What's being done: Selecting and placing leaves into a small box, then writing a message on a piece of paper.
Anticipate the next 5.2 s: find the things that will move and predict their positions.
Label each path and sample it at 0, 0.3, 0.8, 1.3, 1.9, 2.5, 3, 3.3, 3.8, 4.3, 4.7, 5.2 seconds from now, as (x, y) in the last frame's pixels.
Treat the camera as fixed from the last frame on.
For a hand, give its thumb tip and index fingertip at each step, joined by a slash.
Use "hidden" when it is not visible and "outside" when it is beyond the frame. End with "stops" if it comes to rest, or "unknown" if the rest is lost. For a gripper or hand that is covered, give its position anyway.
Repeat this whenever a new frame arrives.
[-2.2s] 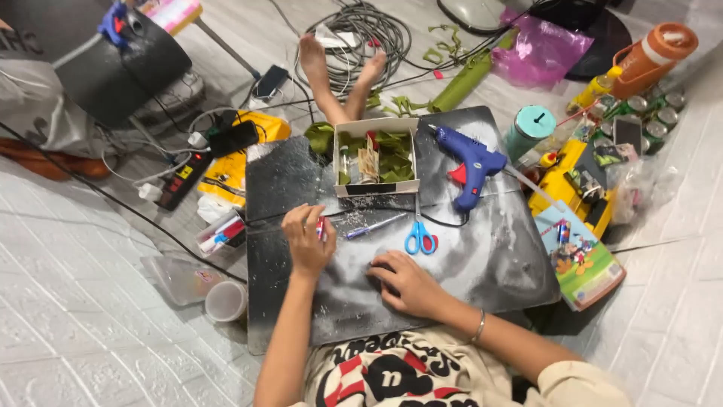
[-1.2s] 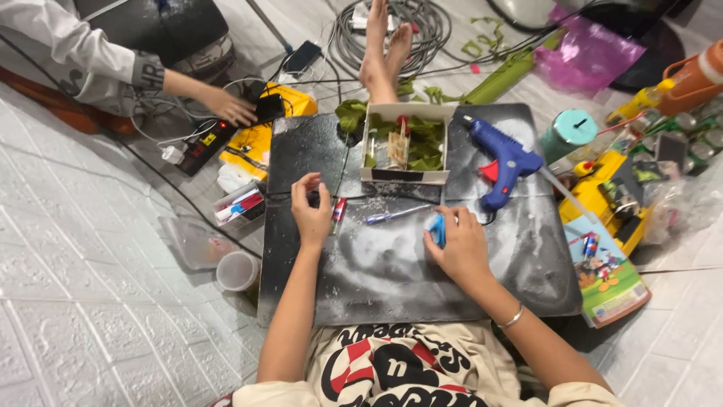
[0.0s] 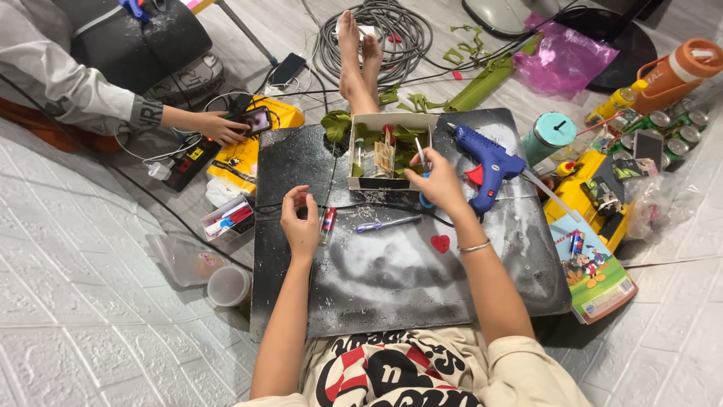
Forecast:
blue-handled scissors: (425, 175) (422, 175) (432, 166) (444, 163) (424, 191) (403, 221) (403, 220) (403, 219) (407, 219) (412, 211) stops
green paper leaf: hidden hidden hidden (413, 163) (387, 194) (379, 199) stops
left hand: (310, 197)/(308, 188) (310, 199)/(308, 190) (308, 199)/(308, 191) (307, 198)/(308, 191) (380, 203)/(385, 199) stops
right hand: (408, 175)/(412, 166) (407, 175)/(409, 167) (415, 167)/(417, 156) (422, 155)/(430, 144) (384, 217)/(384, 210) (391, 215)/(390, 206) (389, 213)/(390, 204) (391, 213)/(392, 204) (395, 210)/(393, 205) (403, 202)/(397, 195) (403, 198)/(398, 188) (402, 199)/(396, 188)

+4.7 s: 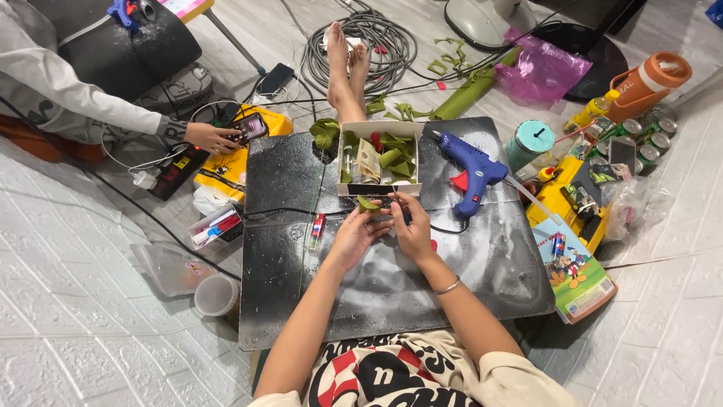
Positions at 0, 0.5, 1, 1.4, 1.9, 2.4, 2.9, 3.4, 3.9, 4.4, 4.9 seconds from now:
blue-handled scissors: (404, 213) (405, 213) (404, 213) (406, 211) (403, 219) (400, 219) (403, 217) (398, 107) hidden hidden hidden
right hand: (391, 203)/(387, 193) (391, 204)/(385, 194) (392, 205)/(386, 195) (394, 203)/(388, 193) (413, 197)/(407, 185) (410, 198)/(411, 188) (414, 194)/(419, 183) (398, 112)/(398, 71) (422, 173)/(423, 143) (410, 195)/(407, 177) (410, 195)/(406, 178)

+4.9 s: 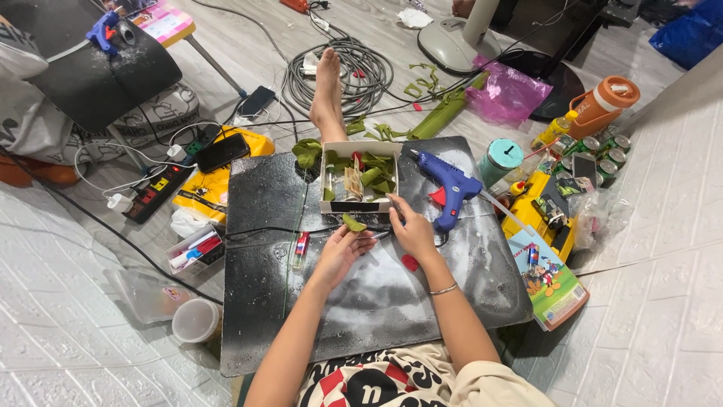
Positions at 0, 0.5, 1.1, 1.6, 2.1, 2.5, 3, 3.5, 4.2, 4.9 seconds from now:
green paper leaf: (354, 224) (354, 225) (355, 225) (355, 225) (354, 222) (338, 215) (357, 228) (358, 224) (356, 229) (348, 219)
left hand: (356, 228)/(362, 223) (357, 230)/(364, 224) (359, 230)/(365, 222) (358, 231)/(365, 222) (359, 229)/(365, 221) (336, 220)/(340, 214) (354, 228)/(358, 220) (356, 228)/(360, 224) (360, 233)/(364, 222) (350, 223)/(353, 215)
right hand: (393, 212)/(387, 196) (393, 213)/(389, 197) (396, 210)/(390, 197) (394, 211)/(387, 196) (398, 211)/(395, 189) (376, 233)/(368, 208) (362, 239)/(349, 215) (365, 229)/(355, 210) (374, 229)/(368, 197) (359, 239)/(360, 210)

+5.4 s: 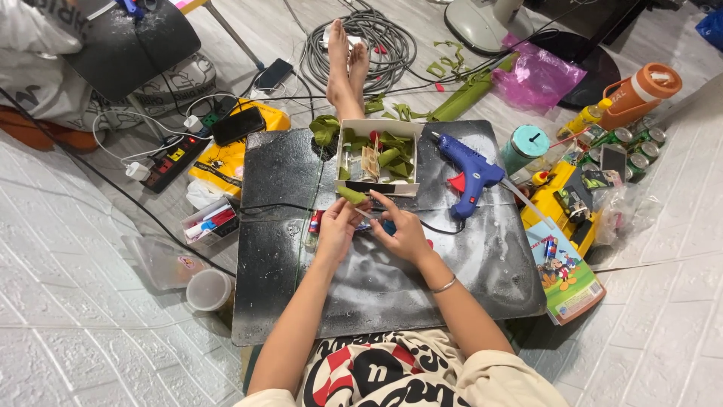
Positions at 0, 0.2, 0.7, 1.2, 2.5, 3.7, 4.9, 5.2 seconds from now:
green paper leaf: (352, 197) (372, 205) (373, 210) (372, 211) (372, 212) (370, 210) (372, 210) (377, 203)
left hand: (352, 200)/(356, 193) (369, 209)/(374, 203) (371, 213)/(375, 208) (369, 213)/(375, 209) (368, 210)/(374, 208) stops
right hand: (372, 224)/(372, 193) (376, 220)/(370, 192) (380, 220)/(372, 199) (381, 218)/(370, 202) (379, 218)/(369, 202) (381, 220)/(368, 202) (381, 218)/(370, 201) (385, 212)/(375, 194)

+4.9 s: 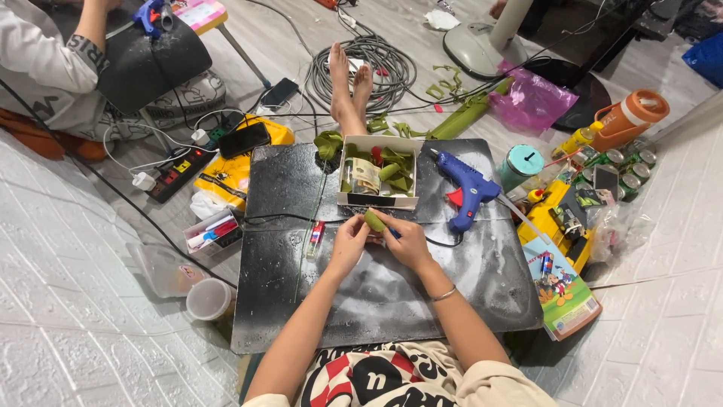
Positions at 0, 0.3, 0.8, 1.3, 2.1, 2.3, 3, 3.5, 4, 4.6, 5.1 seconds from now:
green paper leaf: (374, 222) (379, 215) (360, 208) (376, 211) (380, 220) (378, 216) (384, 226) (361, 209) (375, 224) (373, 223) (380, 224)
left hand: (371, 220)/(377, 220) (374, 219)/(377, 225) (360, 213)/(365, 216) (373, 220)/(375, 227) (373, 223)/(379, 229) (372, 222)/(377, 228) (376, 225)/(382, 231) (357, 215)/(366, 215) (373, 225)/(381, 220) stops
right hand: (383, 230)/(373, 213) (387, 224)/(378, 206) (379, 233)/(373, 200) (389, 219)/(382, 205) (383, 231)/(377, 213) (392, 218)/(386, 202) (383, 236)/(377, 222) (392, 226)/(404, 184) (379, 231)/(369, 217) (376, 231)/(370, 215) (384, 234)/(377, 222)

